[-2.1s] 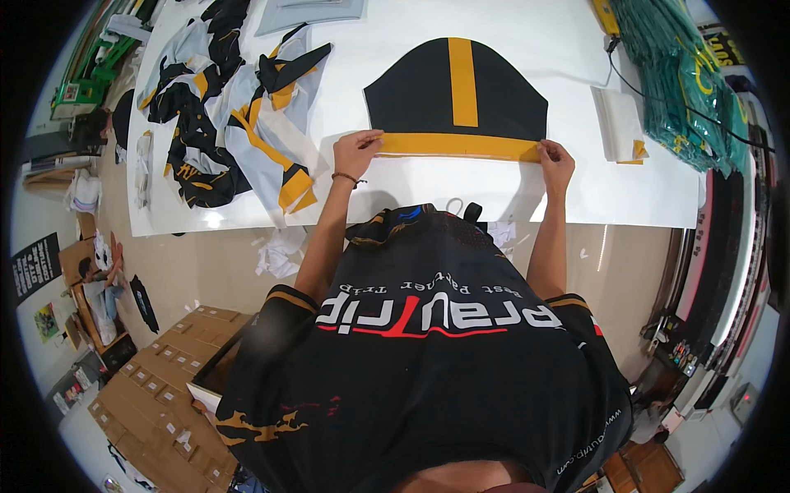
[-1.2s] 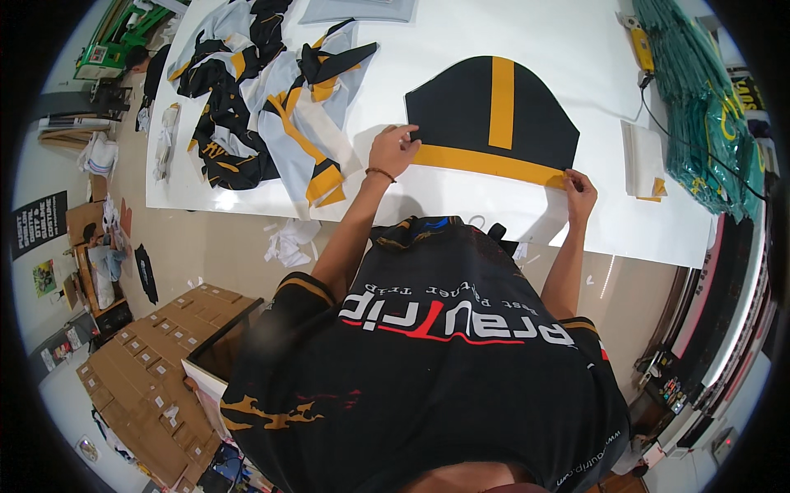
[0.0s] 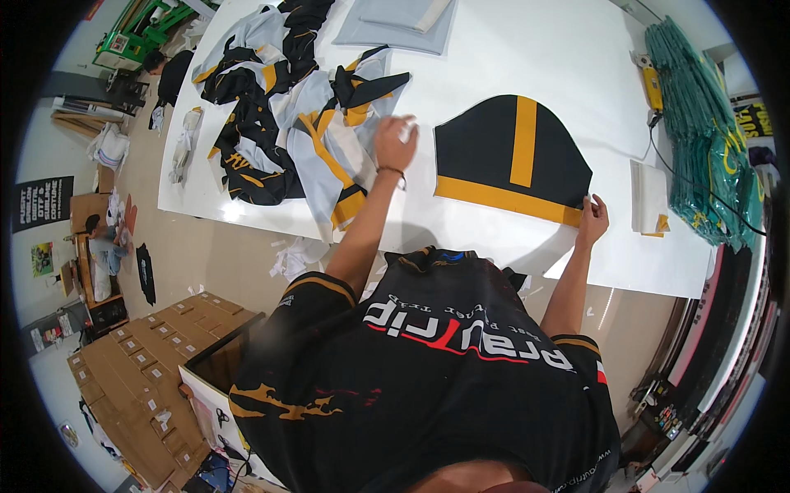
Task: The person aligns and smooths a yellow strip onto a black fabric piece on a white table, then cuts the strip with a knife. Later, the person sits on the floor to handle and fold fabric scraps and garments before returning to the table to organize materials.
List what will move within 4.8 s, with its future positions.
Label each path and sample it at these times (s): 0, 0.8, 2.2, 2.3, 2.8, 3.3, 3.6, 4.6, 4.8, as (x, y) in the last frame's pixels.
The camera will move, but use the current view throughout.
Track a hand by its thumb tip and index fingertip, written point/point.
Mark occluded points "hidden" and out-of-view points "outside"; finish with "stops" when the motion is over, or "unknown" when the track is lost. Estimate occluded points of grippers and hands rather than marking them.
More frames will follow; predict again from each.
black sleeve panel with yellow stripe and cuff: (367, 89) (384, 76) (477, 195) (484, 190) (518, 176) (513, 178) (513, 171) (515, 150) (514, 151)
left hand: (416, 129)/(412, 118) (345, 56)/(360, 54) (497, 180)/(495, 163) (484, 188)/(490, 163) (418, 137)/(441, 112) (401, 131)/(425, 107) (419, 105)/(436, 88) (449, 182)/(447, 164) (451, 174)/(444, 162)
right hand: (587, 197)/(593, 194) (601, 200)/(603, 195) (500, 184)/(497, 180) (523, 180)/(518, 175) (592, 178)/(585, 176) (599, 220)/(597, 208) (604, 182)/(605, 173) (576, 202)/(577, 199) (577, 205)/(577, 205)

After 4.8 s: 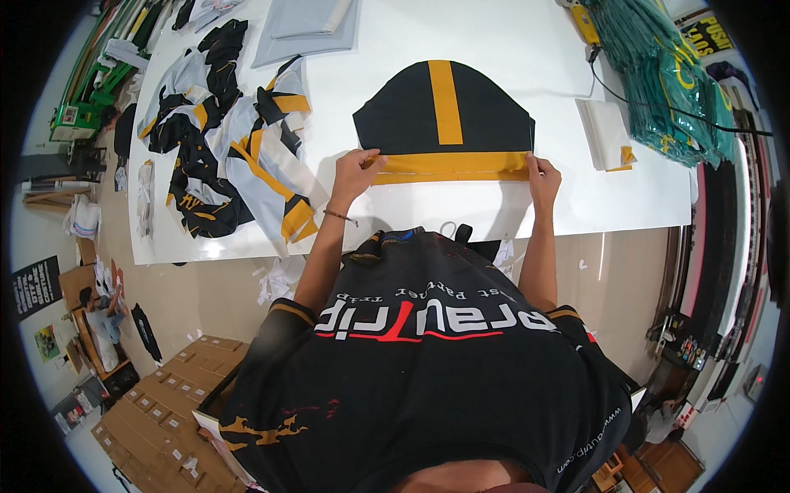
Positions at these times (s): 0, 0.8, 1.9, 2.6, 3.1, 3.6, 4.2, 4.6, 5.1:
black sleeve panel with yellow stripe and cuff: hidden hidden (258, 141) (393, 162) (439, 174) (434, 143) (448, 64) (445, 114) (448, 126)
left hand: (386, 160)/(377, 151) (376, 162)/(377, 152) (223, 105)/(225, 88) (389, 133)/(393, 116) (404, 132)/(398, 125) (362, 94)/(355, 92) (334, 74)/(336, 53) (377, 157)/(375, 141) (378, 166)/(378, 160)
right hand: (528, 158)/(528, 158) (529, 168)/(531, 164) (515, 130)/(517, 121) (436, 137)/(431, 129) (494, 148)/(488, 157) (555, 152)/(549, 138) (576, 97)/(573, 86) (529, 140)/(529, 138) (534, 155)/(537, 151)

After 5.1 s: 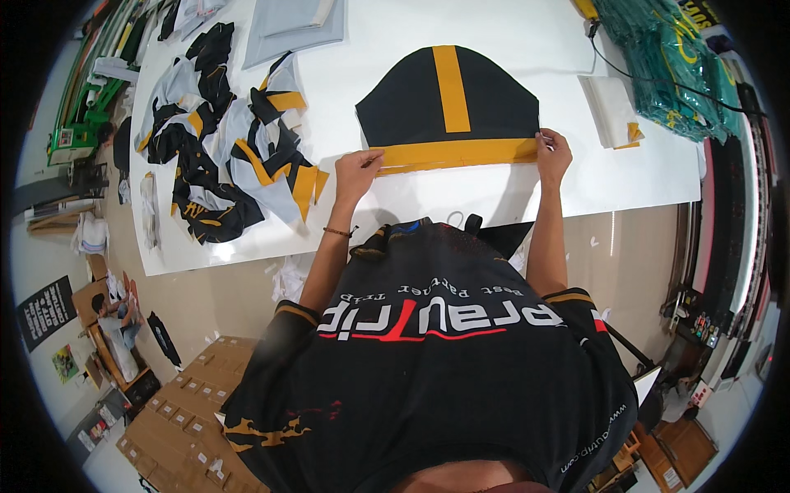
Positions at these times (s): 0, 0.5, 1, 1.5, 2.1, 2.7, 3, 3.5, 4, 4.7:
black sleeve panel with yellow stripe and cuff: hidden hidden (263, 162) (260, 154) (265, 142) (421, 156) (433, 129) (441, 122) (482, 131) (436, 154)
left hand: (381, 157)/(380, 150) (383, 161)/(382, 156) (382, 167)/(381, 163) (270, 152)/(244, 158) (240, 144)/(244, 142) (414, 113)/(413, 112) (413, 92)/(412, 92) (395, 54)/(383, 38) (471, 156)/(471, 146) (429, 134)/(421, 139)
right hand: (539, 135)/(542, 130) (538, 143)/(544, 134) (541, 146)/(546, 137) (558, 151)/(563, 144) (539, 114)/(542, 104) (451, 144)/(443, 117) (473, 127)/(473, 103) (481, 129)/(464, 129) (502, 117)/(495, 95) (451, 148)/(446, 141)

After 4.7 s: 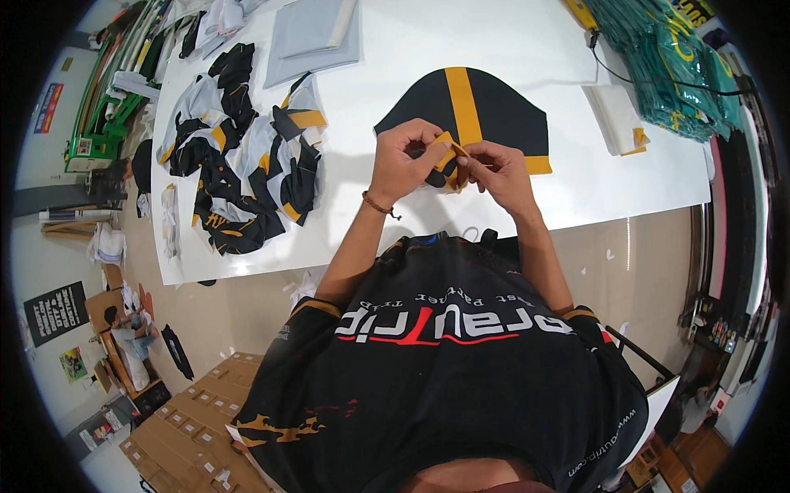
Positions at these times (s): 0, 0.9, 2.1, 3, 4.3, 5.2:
black sleeve panel with yellow stripe and cuff: (449, 164) (490, 198) (453, 96) (462, 127) (436, 95) (436, 95)
black sleeve panel with yellow stripe and cuff: hidden hidden hidden hidden (274, 157) (429, 157)
left hand: (442, 145)/(434, 151) (461, 188)/(462, 168) (386, 143)/(391, 130) (401, 178)/(401, 169) (253, 152)/(258, 148) (427, 143)/(408, 122)
right hand: (463, 159)/(458, 152) (506, 180)/(506, 174) (555, 133)/(552, 121) (548, 160)/(550, 155) (548, 144)/(549, 137) (458, 135)/(447, 148)

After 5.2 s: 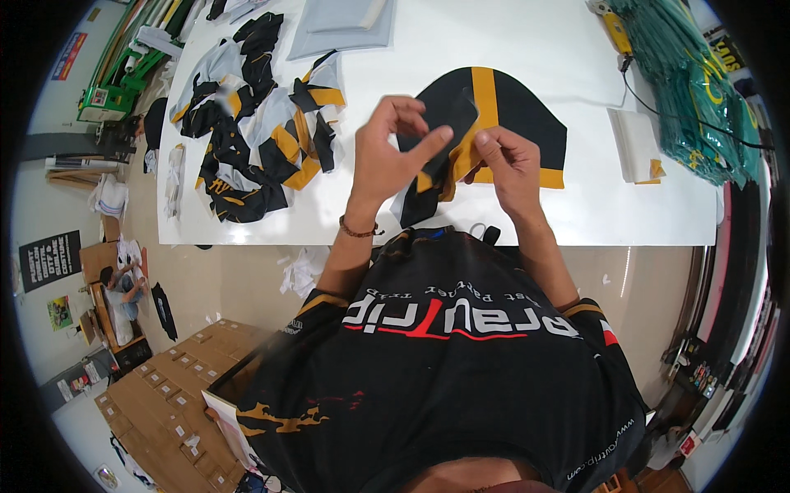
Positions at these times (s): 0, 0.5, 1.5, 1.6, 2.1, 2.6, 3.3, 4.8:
black sleeve panel with yellow stripe and cuff: (446, 154) (522, 120) (518, 137) (511, 131) (490, 85) (482, 118) (481, 129) (465, 101)
left hand: (446, 140)/(429, 115) (417, 132)/(420, 126) (436, 120)/(442, 109) (419, 110)/(426, 102) (386, 102)/(393, 87) (417, 164)/(417, 153) (408, 168)/(410, 157) (349, 104)/(358, 124)
right hand: (478, 137)/(465, 148) (609, 84)/(594, 79) (638, 126)/(624, 115) (633, 114)/(621, 105) (616, 130)/(608, 122) (563, 165)/(565, 166) (562, 174)/(565, 174) (444, 152)/(451, 111)

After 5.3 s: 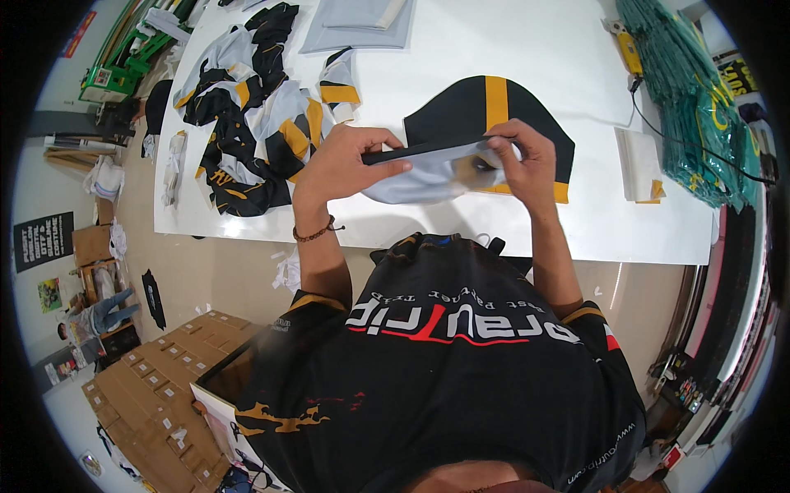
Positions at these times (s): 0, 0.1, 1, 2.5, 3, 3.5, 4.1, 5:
black sleeve panel with yellow stripe and cuff: (432, 170) (440, 165) (493, 147) (508, 84) (493, 119) (493, 136) stops
left hand: (401, 165)/(394, 151) (391, 151)/(393, 138) (488, 167)/(479, 135) (401, 59)/(403, 43) (426, 151)/(424, 142) (416, 163)/(415, 155) (416, 174)/(416, 167) (322, 81)/(322, 86)
right hand: (491, 138)/(492, 135) (510, 126)/(511, 125) (511, 133)/(509, 136) (605, 109)/(608, 104) (565, 158)/(566, 157) (567, 185)/(575, 184) (566, 192)/(572, 188) (567, 164)/(568, 161)

